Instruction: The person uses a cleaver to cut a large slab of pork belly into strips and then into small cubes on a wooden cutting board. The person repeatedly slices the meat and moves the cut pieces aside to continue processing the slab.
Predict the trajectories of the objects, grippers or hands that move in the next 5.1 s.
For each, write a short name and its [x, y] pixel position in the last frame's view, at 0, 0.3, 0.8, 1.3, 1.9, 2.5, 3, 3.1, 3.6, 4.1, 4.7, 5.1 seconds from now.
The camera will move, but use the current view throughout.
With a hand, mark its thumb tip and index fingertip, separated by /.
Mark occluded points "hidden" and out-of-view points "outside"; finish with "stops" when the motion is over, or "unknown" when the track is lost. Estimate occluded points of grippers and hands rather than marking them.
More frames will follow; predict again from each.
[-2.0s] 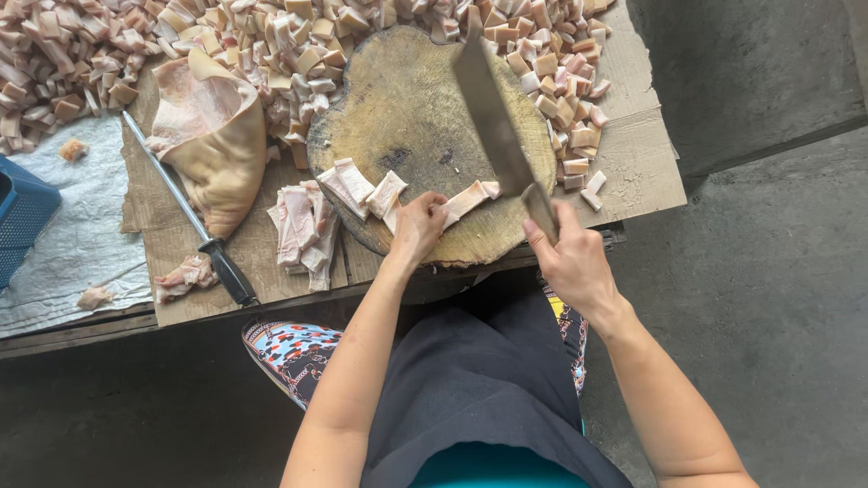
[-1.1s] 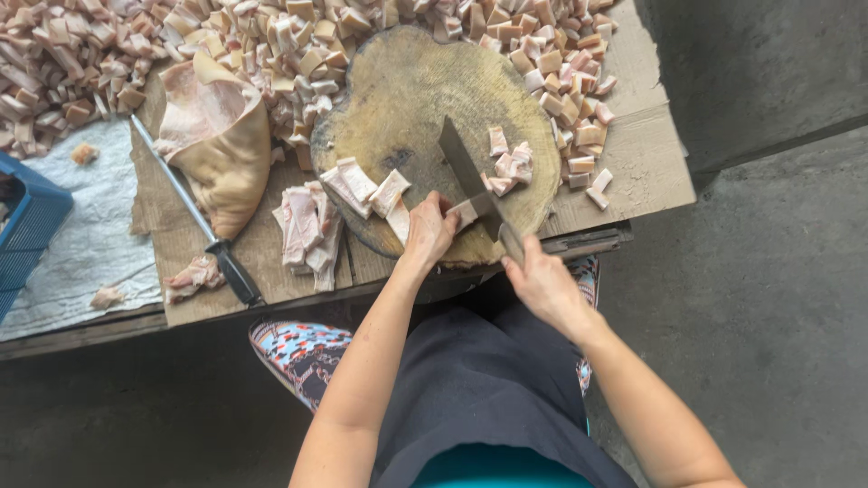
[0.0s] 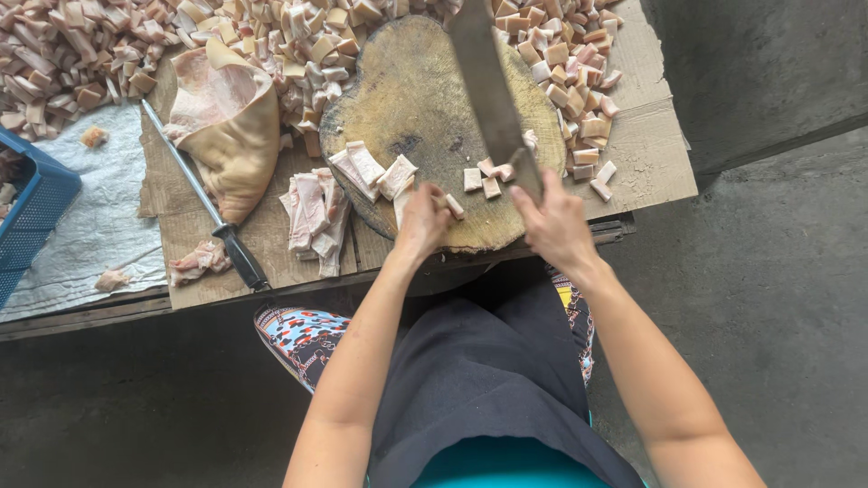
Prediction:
cleaver with wooden handle: [492, 102] [509, 224] [511, 241] [523, 215] [519, 209] [489, 202] [512, 171] [515, 130] [501, 161] [466, 169] [490, 229] [513, 191]
pale pork strip: [401, 207] [401, 207] [401, 207] [401, 207] [401, 207] [411, 218] [478, 195] [480, 191] [472, 193] [465, 199] hidden hidden
left hand: [444, 210]/[441, 194] [411, 174]/[413, 163] [468, 163]/[467, 161] [441, 241]/[437, 238] [406, 285]/[408, 276] [424, 233]/[402, 228] [463, 193]/[456, 187] [461, 193]/[456, 186] [459, 193]/[453, 189] [457, 195]/[452, 187] [382, 189]/[369, 189] [408, 194]/[386, 184]
right hand: [516, 193]/[531, 178] [555, 303]/[563, 291] [558, 311]/[568, 301] [549, 289]/[565, 285] [544, 285]/[563, 280] [530, 271]/[542, 260] [537, 243]/[551, 234] [542, 229]/[557, 218] [528, 238]/[538, 235] [496, 244]/[515, 231] [540, 301]/[546, 284] [544, 266]/[558, 258]

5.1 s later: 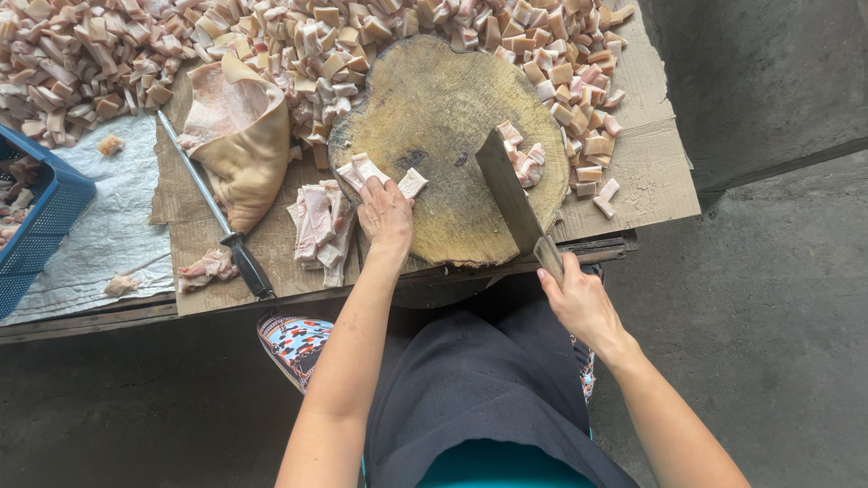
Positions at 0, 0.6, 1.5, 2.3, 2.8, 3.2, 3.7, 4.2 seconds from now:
cleaver with wooden handle: [513, 199] [496, 140] [463, 187] [480, 238] [498, 187] [466, 177] [504, 122] [483, 138]
short pale pork strip: [408, 187] [465, 216] [466, 217] hidden hidden hidden hidden hidden
pink and white pork strip: [369, 169] [369, 169] [369, 169] [371, 168] [466, 220] [465, 220] [462, 216] [455, 215]
left hand: [410, 201]/[389, 190] [452, 216]/[445, 208] [454, 209]/[445, 200] [392, 181]/[364, 181] [455, 216]/[450, 216] [452, 221]/[445, 218] [443, 209]/[436, 201] [450, 214]/[444, 207]
right hand: [542, 272]/[556, 265] [527, 244]/[539, 234] [492, 251]/[513, 240] [525, 301]/[537, 291] [523, 256]/[537, 256] [501, 254]/[519, 243] [515, 242]/[529, 238] [505, 226]/[516, 222]

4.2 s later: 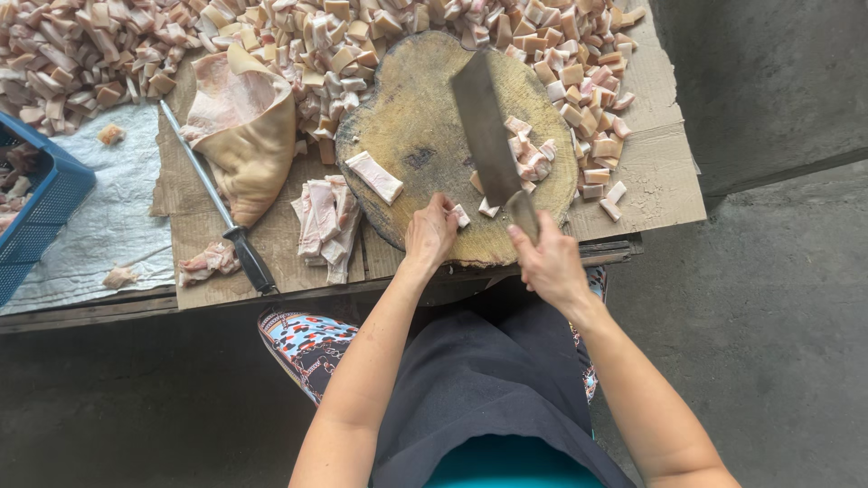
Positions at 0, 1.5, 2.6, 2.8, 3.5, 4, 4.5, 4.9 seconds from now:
cleaver with wooden handle: [490, 138] [488, 126] [466, 191] [543, 137] [527, 125] [511, 151] [516, 185] [526, 182]
pink and white pork strip: [373, 178] [458, 211] [451, 222] [451, 224] hidden hidden hidden hidden
bunch of pork cubes: [526, 153] [526, 153] [526, 153] [526, 153] [502, 96] [450, 92] stops
left hand: [454, 214]/[448, 207] [440, 214]/[432, 206] [457, 228]/[445, 215] [451, 227]/[443, 213] [506, 141]/[476, 95] [315, 146]/[313, 127] [337, 222]/[319, 219] [333, 222]/[317, 210]
right hand: [511, 228]/[522, 223] [526, 244]/[540, 236] [502, 263]/[514, 259] [550, 237]/[560, 240] [528, 197]/[539, 204] [543, 247]/[552, 242] [537, 262]/[558, 252] [547, 257]/[567, 257]

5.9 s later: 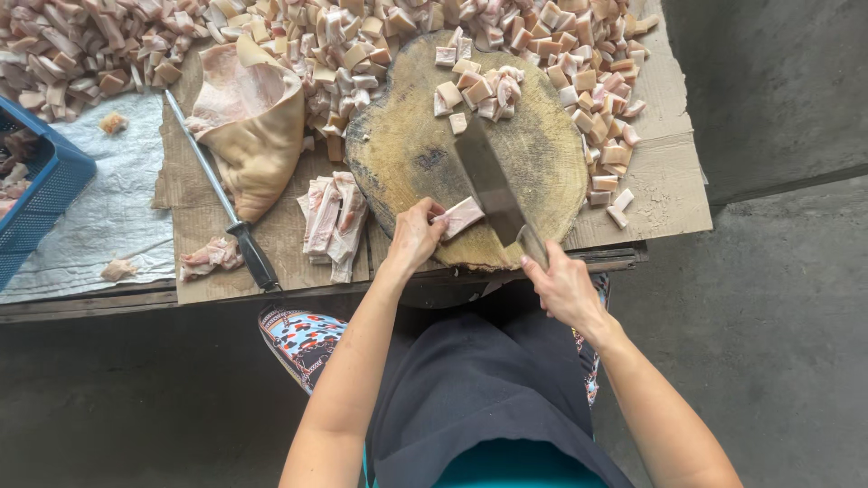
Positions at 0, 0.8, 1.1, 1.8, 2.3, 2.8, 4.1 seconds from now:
cleaver with wooden handle: [492, 187] [509, 118] [461, 186] [492, 200] [544, 174] [526, 154] [544, 117]
long pink pork strip: [321, 217] [321, 217] [321, 217] [322, 205] [365, 189] [477, 207] [477, 216]
left hand: [446, 214]/[442, 206] [452, 215]/[449, 208] [452, 215]/[446, 209] [330, 231]/[309, 225] [363, 199]/[367, 196] [452, 213]/[448, 207] [464, 216]/[459, 213]
right hand: [525, 258]/[539, 256] [527, 249]/[543, 236] [494, 253]/[513, 246] [532, 270]/[547, 260] [555, 248]/[575, 251] [555, 243]/[568, 242] [543, 241]/[554, 238]

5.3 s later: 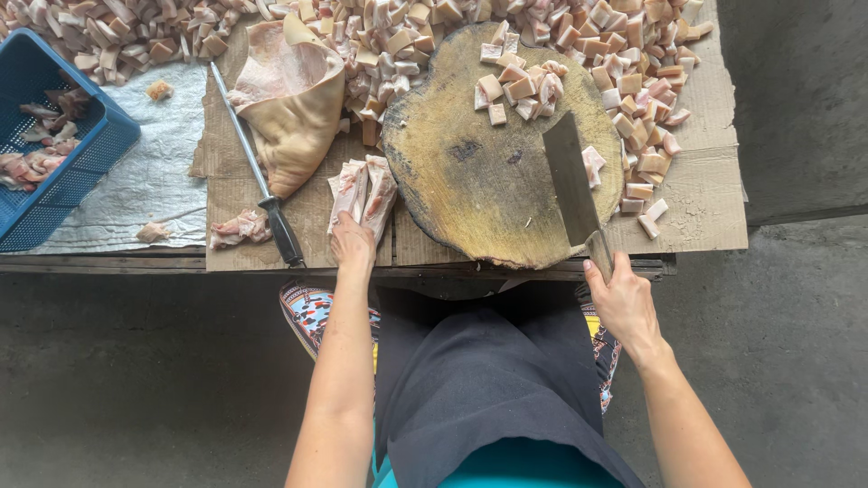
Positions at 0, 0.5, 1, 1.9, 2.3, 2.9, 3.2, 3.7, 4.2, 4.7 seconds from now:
cleaver with wooden handle: [574, 186] [547, 202] [565, 185] [534, 188] [603, 115] [565, 132] [529, 174] [507, 189] [507, 215] [558, 187]
long pink pork strip: [349, 194] [347, 192] [396, 176] [508, 216] [512, 214] [513, 219] [505, 223] [500, 221] hidden hidden
left hand: [363, 222]/[349, 218] [348, 220]/[334, 216] [385, 178]/[388, 177] [476, 214]/[472, 207] [486, 217]/[481, 211] [496, 217]/[489, 211] [495, 217]/[488, 213] [495, 219]/[488, 208] [350, 201]/[343, 193] [364, 221]/[352, 231]
right hand: [587, 263]/[607, 266] [561, 266]/[584, 261] [584, 256]/[603, 258] [553, 259]/[574, 255] [583, 245]/[596, 245] [562, 256]/[580, 250] [560, 259]/[575, 254] [535, 264]/[552, 256] [559, 303]/[569, 289] [575, 261]/[597, 262]

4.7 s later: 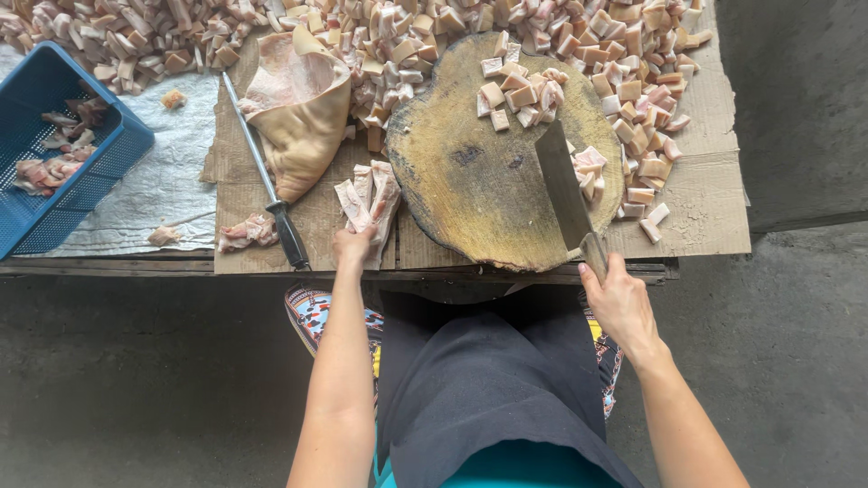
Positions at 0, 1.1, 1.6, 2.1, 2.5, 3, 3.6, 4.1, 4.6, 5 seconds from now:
cleaver with wooden handle: [566, 192] [603, 121] [587, 122] [571, 149] [538, 197] [524, 199] [511, 196] [517, 215] [567, 199] [564, 194]
long pink pork strip: [353, 206] [515, 218] [519, 218] [514, 222] [513, 223] [508, 227] [505, 223] hidden hidden hidden
long pale pork strip: [362, 186] [362, 186] [362, 186] [362, 186] [362, 186] [362, 186] [362, 186] [362, 186] [367, 204] [377, 224]
left hand: [373, 227]/[361, 236] [482, 222]/[478, 216] [487, 223]/[483, 217] [494, 223]/[491, 216] [496, 225]/[495, 217] [495, 223]/[490, 216] [492, 223]/[485, 216] [368, 212]/[363, 202] [380, 247]/[365, 240] [366, 250]/[373, 230]
right hand: [583, 266]/[605, 267] [595, 242]/[609, 239] [598, 252]/[610, 251] [591, 251]/[602, 252] [561, 267]/[579, 258] [545, 276]/[564, 268] [540, 272]/[558, 265] [567, 302]/[578, 291] [588, 272]/[607, 267] [585, 277]/[603, 273]

